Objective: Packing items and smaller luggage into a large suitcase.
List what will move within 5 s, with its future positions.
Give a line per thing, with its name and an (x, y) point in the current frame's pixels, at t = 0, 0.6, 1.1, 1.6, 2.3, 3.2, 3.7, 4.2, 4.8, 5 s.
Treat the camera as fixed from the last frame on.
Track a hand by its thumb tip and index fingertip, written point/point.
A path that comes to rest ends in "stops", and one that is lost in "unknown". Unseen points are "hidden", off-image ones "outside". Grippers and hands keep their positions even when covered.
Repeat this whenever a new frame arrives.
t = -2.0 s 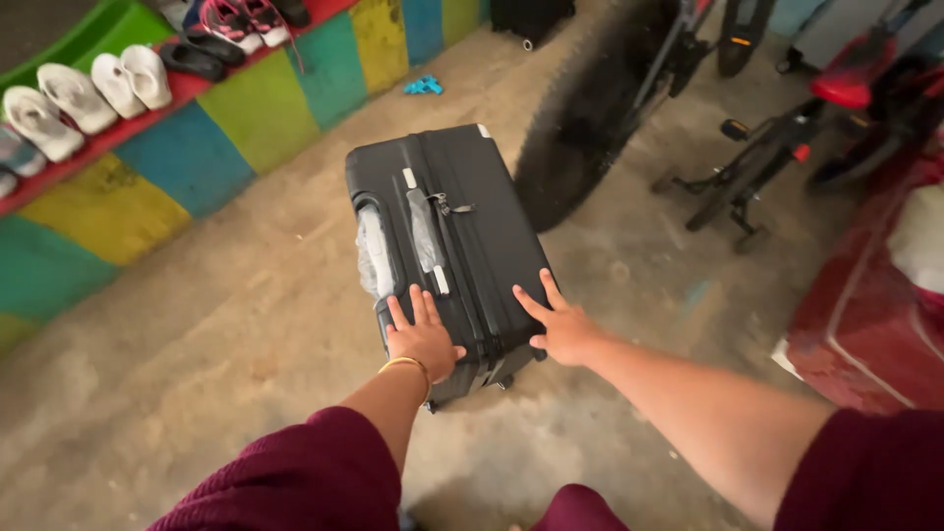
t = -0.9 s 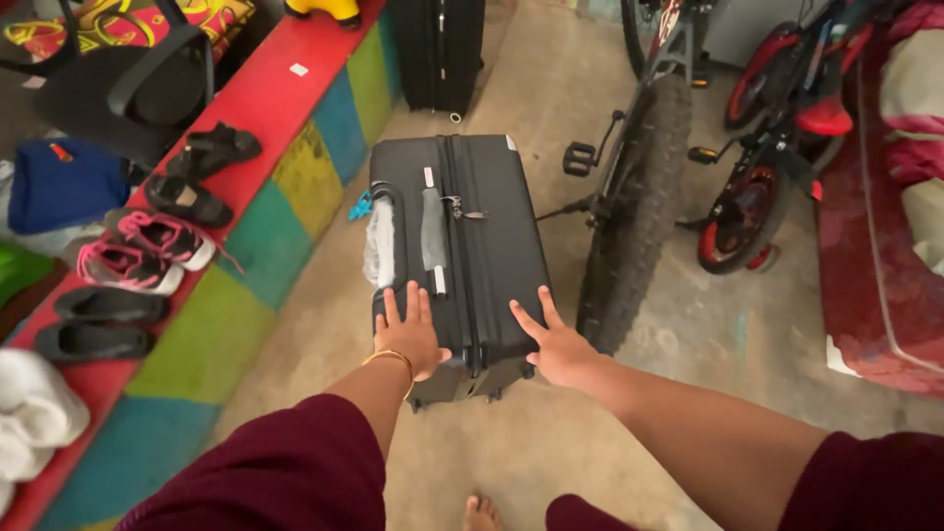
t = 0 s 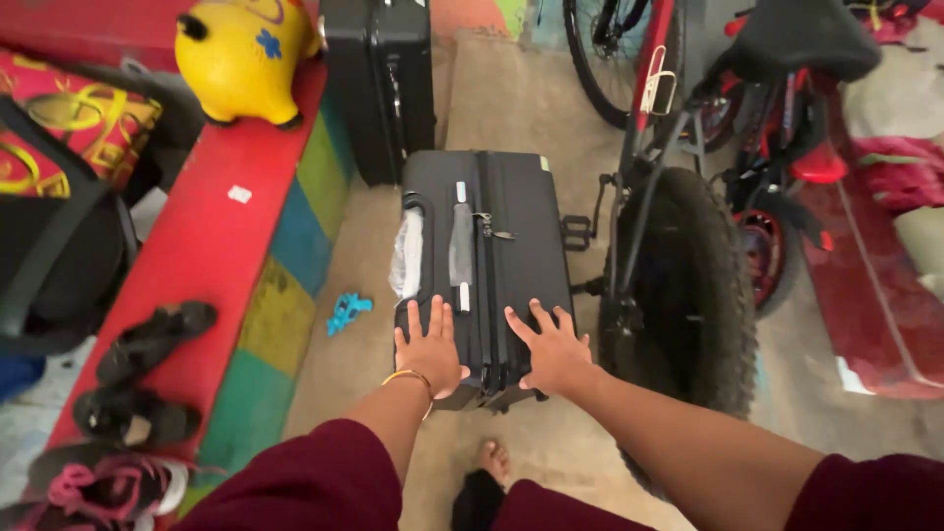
large dark gray hard-shell suitcase: (484, 265) (537, 80) (621, 19) outside outside outside outside hidden hidden hidden
left hand: (464, 371)/(442, 304) (483, 243)/(466, 186) (540, 196)/(526, 147) (557, 172)/(540, 127) (553, 113)/(542, 78) (598, 55)/outside outside outside outside outside
right hand: (526, 389)/(506, 310) (535, 261)/(524, 195) (585, 224)/(577, 164) (601, 194)/(588, 139) (589, 140)/(585, 89) (585, 160)/(596, 127) (801, 55)/(824, 44) outside outside outside

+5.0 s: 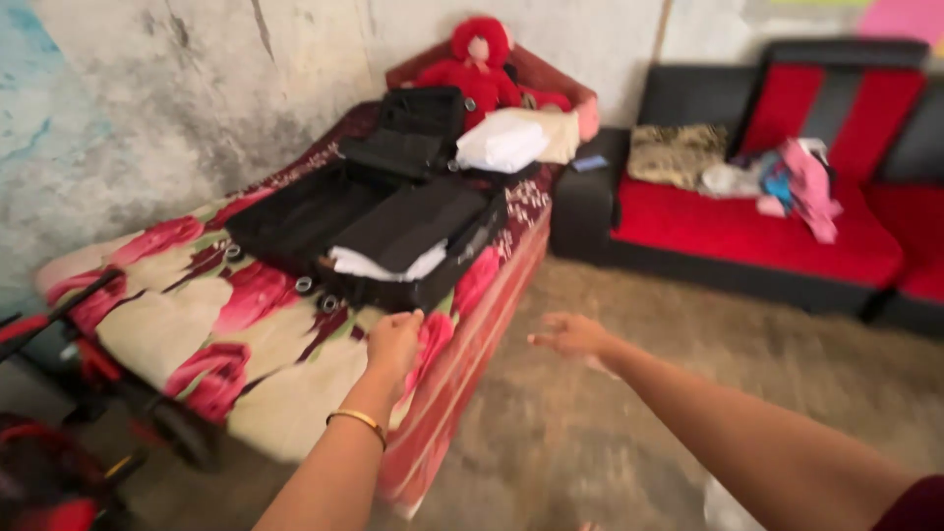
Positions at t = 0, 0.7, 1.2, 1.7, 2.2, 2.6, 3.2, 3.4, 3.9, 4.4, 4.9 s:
small black ribbed hard-shell suitcase: (409, 136) (409, 136) (409, 136) (409, 136) (390, 173) (390, 174) (392, 166) (406, 160) (458, 172) (478, 199) (452, 237)
left hand: (419, 313)/(417, 319) (414, 264)/(414, 273) (384, 220)/(372, 242) (377, 276)/(374, 296) (355, 299)/(343, 324) (345, 295)/(324, 322) (313, 294)/(308, 296) (319, 309)/(311, 313) (340, 381)/(331, 394) (338, 439)/(323, 445) (416, 385)/(394, 405)
right hand: (529, 341)/(542, 320) (509, 259)/(513, 261) (473, 213)/(476, 228) (460, 217)/(465, 229) (439, 220)/(439, 220) (418, 216)/(423, 217) (393, 168)/(394, 176) (380, 145)/(381, 158) (407, 185)/(410, 193) (465, 267)/(475, 263) (483, 294)/(487, 292)

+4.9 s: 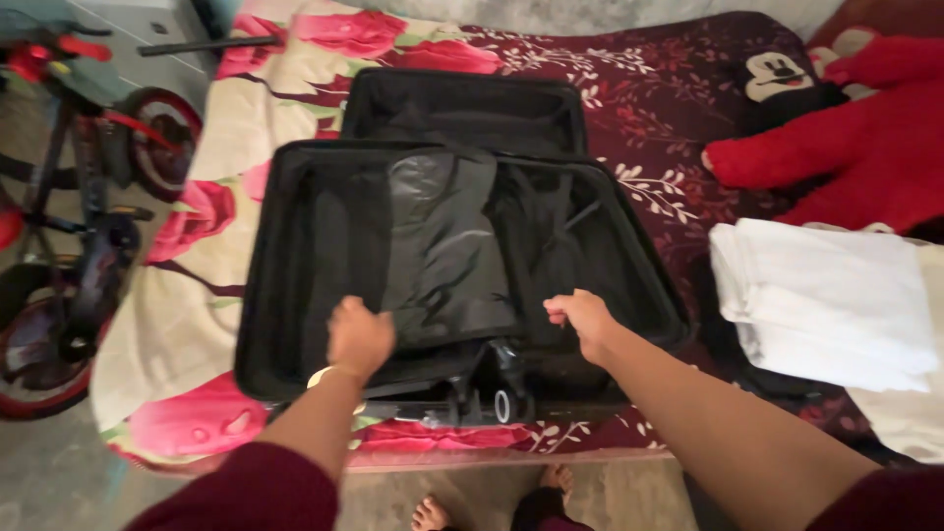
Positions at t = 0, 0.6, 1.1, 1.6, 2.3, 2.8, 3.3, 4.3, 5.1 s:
small black ribbed hard-shell suitcase: (465, 273) (448, 240) (419, 214) (430, 203) (434, 185) (405, 171) (344, 193) (408, 49) (454, 58)
left hand: (381, 316)/(347, 310) (489, 190)/(475, 188) (488, 236)/(477, 201) (590, 262)/(563, 224) (439, 140)/(442, 131) (423, 136)/(426, 123) (416, 141)/(415, 129) (558, 179)/(539, 168) (588, 283)/(580, 273)
right hand: (549, 301)/(557, 302) (534, 272)/(535, 267) (514, 224)/(511, 231) (563, 207)/(555, 207) (459, 130)/(461, 118) (440, 130)/(440, 123) (532, 152)/(532, 150) (562, 219)/(559, 219) (598, 284)/(588, 289)

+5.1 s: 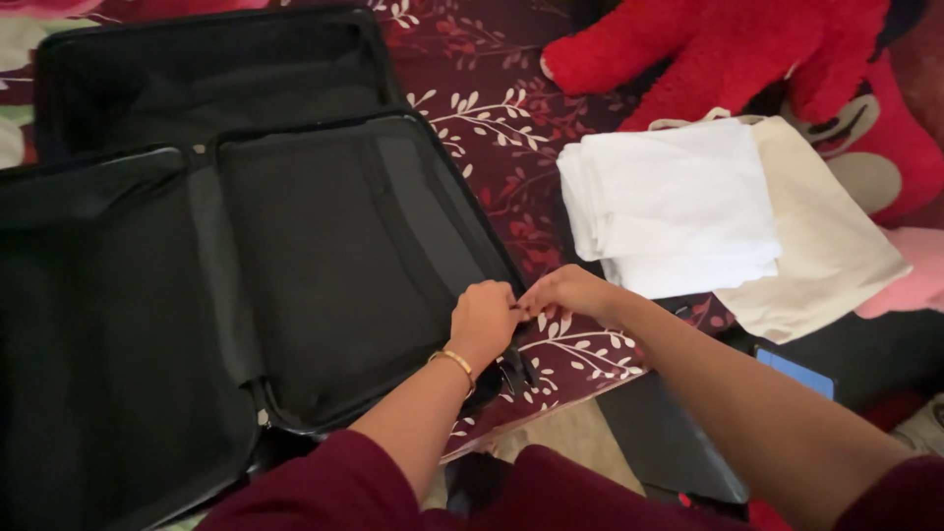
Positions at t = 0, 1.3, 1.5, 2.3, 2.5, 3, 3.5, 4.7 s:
small black ribbed hard-shell suitcase: (229, 295) (284, 375) (303, 358) (289, 370) (282, 364) (266, 374) (326, 336) (318, 220)
left hand: (528, 320)/(513, 310) outside outside (339, 406)/(303, 382) (322, 408)/(286, 379) (332, 408)/(296, 378) (166, 529)/(135, 493) (262, 378)/(270, 365)
right hand: (534, 305)/(526, 311) (289, 475)/(280, 465) (314, 480)/(309, 472) (538, 276)/(554, 274) (551, 271)/(554, 269) (540, 219)/(548, 213) (508, 114)/(523, 80) (208, 455)/(186, 420)

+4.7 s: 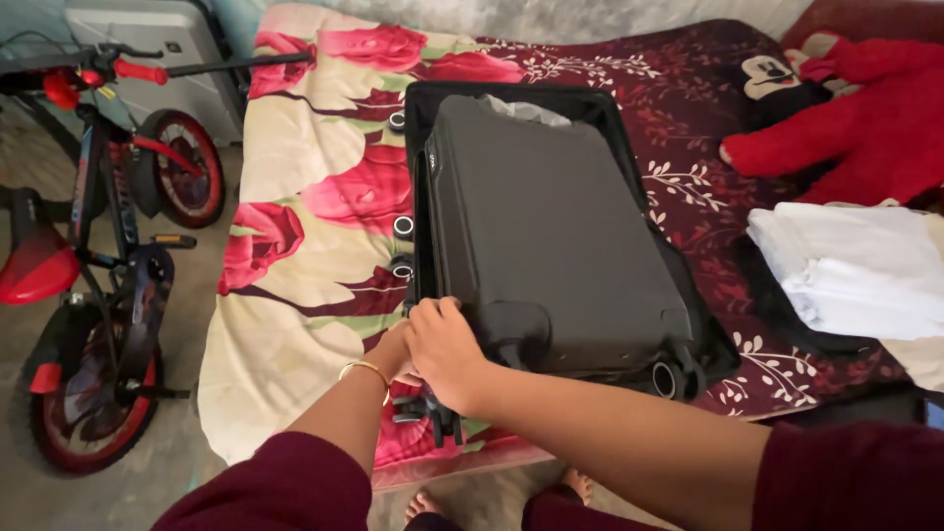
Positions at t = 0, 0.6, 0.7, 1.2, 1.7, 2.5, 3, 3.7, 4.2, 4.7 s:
small black ribbed hard-shell suitcase: (553, 243) (513, 260) (523, 262) (501, 268) (499, 267) (482, 306) (481, 267) (415, 233) (358, 221) (393, 256)
left hand: (436, 345)/(439, 340) (415, 335)/(416, 338) (416, 313)/(415, 345) (388, 317)/(403, 346) (387, 319)/(424, 343) (355, 269)/(395, 274) (274, 239)/(339, 234) (196, 282)/(262, 258) (151, 363)/(217, 335) (201, 291)/(243, 282)
right hand: (431, 361)/(428, 330) (570, 267)/(599, 245) (610, 266)/(650, 262) (598, 263)/(613, 284) (597, 261)/(597, 287) (571, 239)/(547, 254) (638, 186)/(581, 205) (609, 172)/(559, 178) (598, 232)/(557, 233) (562, 191)/(521, 194)

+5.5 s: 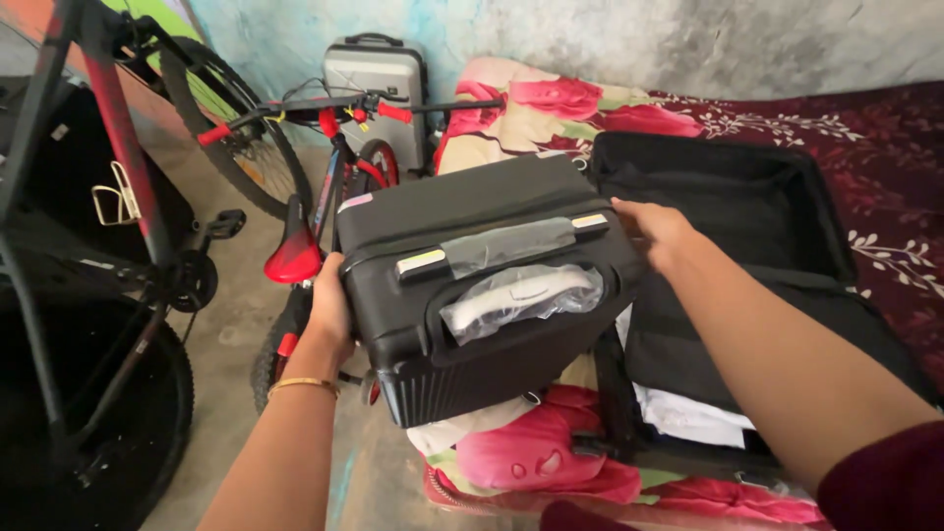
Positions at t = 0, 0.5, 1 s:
small black ribbed hard-shell suitcase: (487, 288) (486, 281) (470, 277)
left hand: (344, 249)/(381, 261) (357, 215)/(366, 228) (504, 224)/(469, 228)

